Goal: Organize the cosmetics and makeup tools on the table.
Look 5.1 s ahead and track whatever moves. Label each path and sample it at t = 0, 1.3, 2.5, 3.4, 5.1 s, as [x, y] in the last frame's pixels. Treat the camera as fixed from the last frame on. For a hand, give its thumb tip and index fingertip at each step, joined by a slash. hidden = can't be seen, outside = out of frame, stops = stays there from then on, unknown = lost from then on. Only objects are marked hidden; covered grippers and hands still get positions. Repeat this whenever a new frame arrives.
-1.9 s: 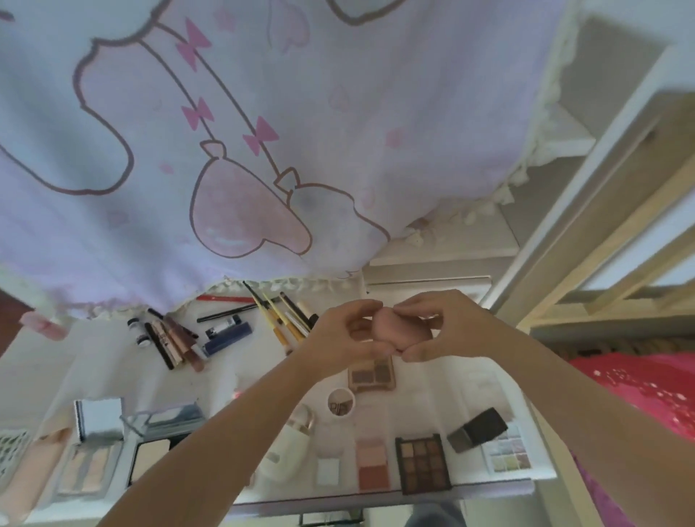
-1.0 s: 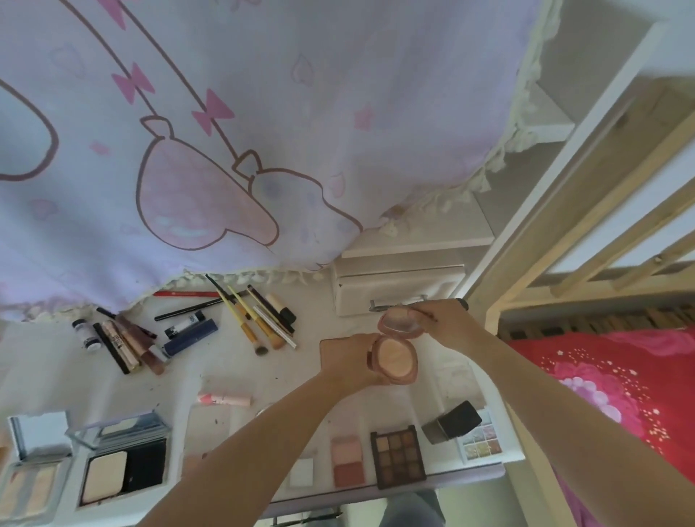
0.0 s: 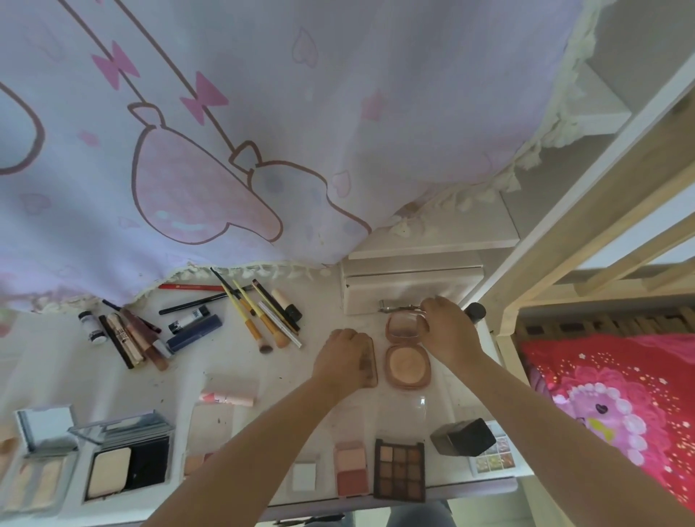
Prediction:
square pink contour palette: [365, 362] [289, 368] [296, 334] [294, 378] [347, 358]
left hand: [368, 363]/[365, 333] [315, 347]/[296, 321] [305, 279]/[315, 290] [327, 335]/[313, 300] [338, 381]/[335, 361]
right hand: [423, 312]/[425, 313] [350, 323]/[341, 320] [365, 280]/[360, 280] [333, 350]/[324, 296] [379, 335]/[371, 349]

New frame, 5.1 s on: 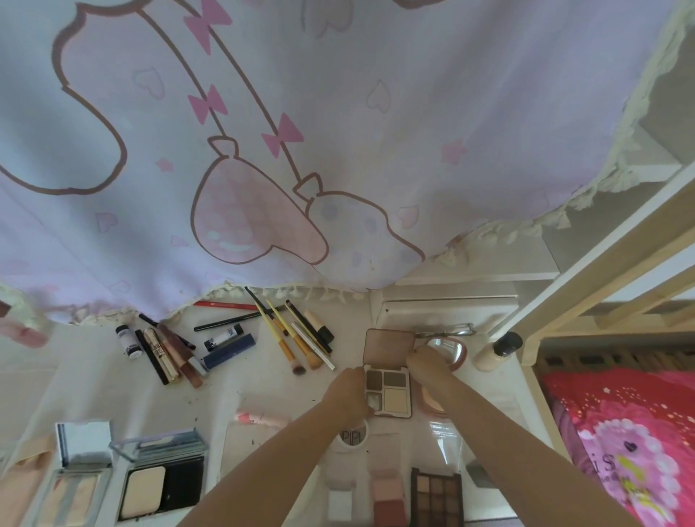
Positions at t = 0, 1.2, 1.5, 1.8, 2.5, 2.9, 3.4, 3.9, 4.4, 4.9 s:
square pink contour palette: [388, 382] [390, 367] stops
small round white concealer pot: [352, 436] [360, 338] [367, 350] [362, 357] [378, 355] [370, 363] [348, 376] [320, 402] [320, 404] [316, 407]
round lettered pot lid: [352, 436] [366, 338] [370, 350] [366, 358] [381, 356] [373, 363] [360, 375] [366, 389] [349, 421] [347, 419]
left hand: [374, 406]/[368, 385] [353, 318]/[355, 309] [371, 336]/[366, 337] [360, 336]/[364, 340] [373, 337]/[370, 333] [356, 313]/[363, 342] [349, 350]/[362, 367] [320, 374]/[326, 387] [316, 385]/[316, 403] [302, 377]/[299, 369]
right hand: [414, 361]/[408, 375] [365, 313]/[341, 345] [373, 318]/[358, 373] [374, 324]/[358, 374] [379, 325]/[356, 366] [375, 340]/[369, 371] [357, 387]/[345, 349] [362, 403]/[356, 368] [354, 424]/[330, 387] [348, 401]/[334, 381]

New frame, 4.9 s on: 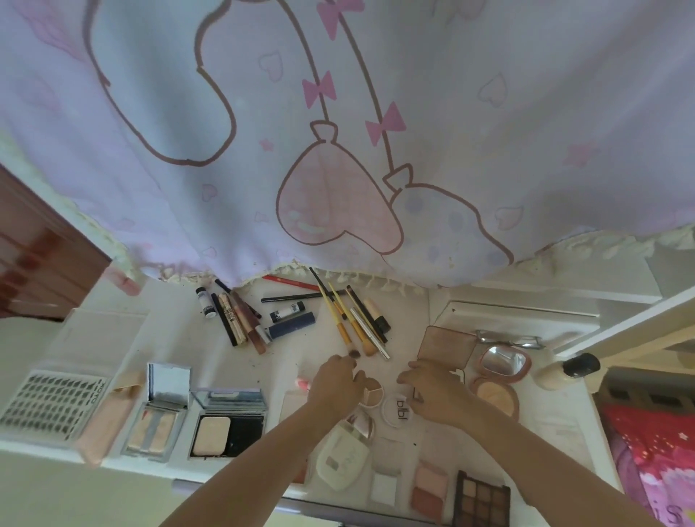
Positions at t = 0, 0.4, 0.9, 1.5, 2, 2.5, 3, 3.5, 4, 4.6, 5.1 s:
pink lip gloss tube: [304, 385] [304, 385] [302, 395] [118, 344] [121, 268] [46, 263] [42, 274] [78, 273] [111, 287] [120, 287] [128, 291]
left hand: [361, 362]/[357, 353] [278, 380]/[280, 369] [204, 383]/[210, 365] [135, 341]/[146, 340] [34, 302]/[10, 319] [38, 276]/[18, 290] [50, 282]/[22, 293] [81, 277]/[101, 280] [85, 292]/[97, 291] [81, 305]/[101, 299] [85, 308]/[103, 298]
right hand: [402, 392]/[389, 371] [360, 367]/[351, 357] [331, 394]/[327, 394] [150, 335]/[156, 325] [149, 266]/[150, 267] [83, 266]/[88, 263] [77, 274]/[81, 274] [110, 277]/[82, 273] [125, 282]/[133, 291] [127, 286]/[135, 283] [178, 298]/[196, 287]

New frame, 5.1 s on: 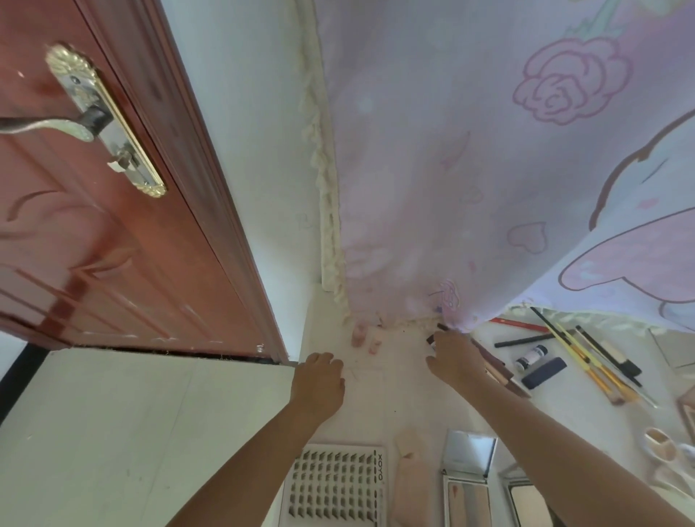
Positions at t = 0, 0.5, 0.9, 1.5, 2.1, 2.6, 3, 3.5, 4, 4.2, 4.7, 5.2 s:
small pale bottle with black cap: [432, 340] [435, 340] [536, 281] [610, 193] [559, 94] [566, 144] [594, 185] [592, 174] [529, 248] [509, 261] [485, 304] [435, 338]
left hand: [341, 368]/[340, 353] [408, 359]/[404, 334] [555, 270]/[543, 271] [569, 141]/[589, 184] [586, 102]/[576, 87] [546, 138]/[528, 130] [554, 228]/[575, 208] [544, 161]/[564, 185] [488, 231]/[501, 252] [473, 244]/[485, 262] [451, 287]/[460, 308] [359, 356]/[354, 364]
right hand: [431, 351]/[435, 335] [456, 338]/[454, 352] [573, 253]/[569, 274] outside/[684, 172] [674, 113]/[639, 155] [616, 89]/[629, 154] [664, 124]/[669, 181] [591, 186]/[623, 175] [521, 254]/[539, 225] [506, 264]/[520, 258] [473, 309]/[470, 281] [436, 340]/[429, 330]

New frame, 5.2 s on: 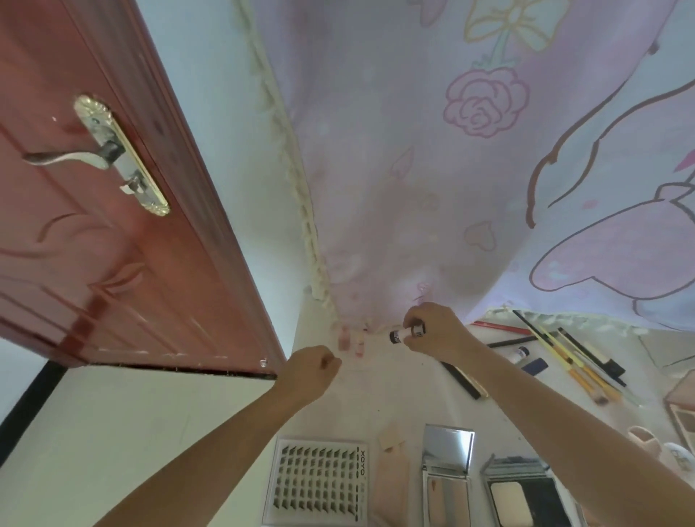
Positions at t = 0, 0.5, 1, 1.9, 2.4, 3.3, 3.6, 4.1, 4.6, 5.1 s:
small pale bottle with black cap: [406, 334] [371, 336] stops
gold mascara tube: [474, 385] hidden hidden [472, 360] [560, 323] [553, 300] [539, 288] [565, 286] [531, 289] [510, 297]
left hand: [337, 352]/[335, 361] [325, 361]/[321, 341] [328, 368]/[324, 341] [410, 387]/[407, 359] [524, 335]/[504, 338] [506, 296]/[488, 307] [499, 282]/[480, 280] [513, 284]/[486, 293] [483, 284]/[463, 286] [476, 291]/[459, 296]
right hand: [409, 336]/[403, 328] [375, 334]/[372, 328] [377, 343]/[372, 315] [481, 373]/[485, 367] [545, 285]/[553, 307] [540, 286]/[546, 292] [525, 258]/[529, 291] [539, 266]/[551, 286] [516, 293]/[520, 269] [506, 283]/[504, 293]

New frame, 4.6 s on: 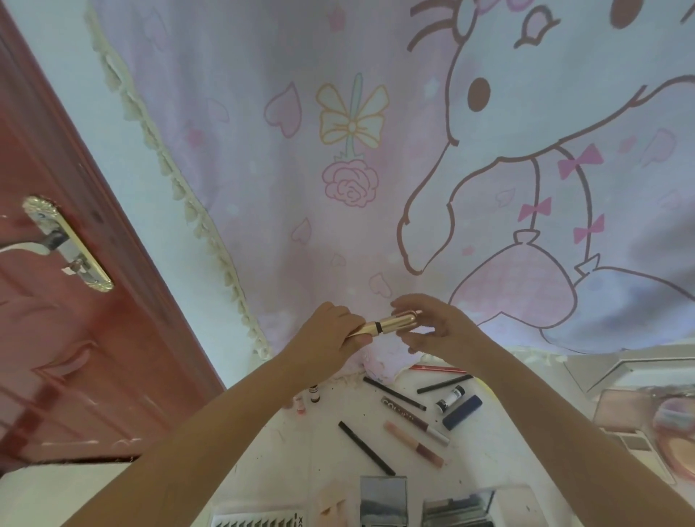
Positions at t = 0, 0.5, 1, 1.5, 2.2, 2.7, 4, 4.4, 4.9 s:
gold mascara tube: [380, 326] [369, 335] [367, 340] [337, 408] [313, 402] [309, 403] [316, 411] stops
black eyeliner pen: [366, 449] [366, 449] [366, 449] [366, 449] [366, 449] [366, 449] [362, 441] [351, 425] [299, 363]
left hand: [372, 327]/[363, 331] [366, 333]/[359, 340] [334, 356]/[338, 348] [310, 425]/[307, 408] [267, 422]/[260, 403] [265, 428]/[260, 403] [266, 428]/[270, 405] [338, 431]/[339, 419] [286, 372]/[265, 398]
right hand: [397, 332]/[388, 310] [389, 323]/[385, 333] [397, 339]/[389, 331] [343, 404]/[345, 399] [320, 391]/[327, 391] [317, 392]/[317, 392] [361, 443]/[364, 442] [358, 423]/[357, 424] [442, 360]/[453, 382]

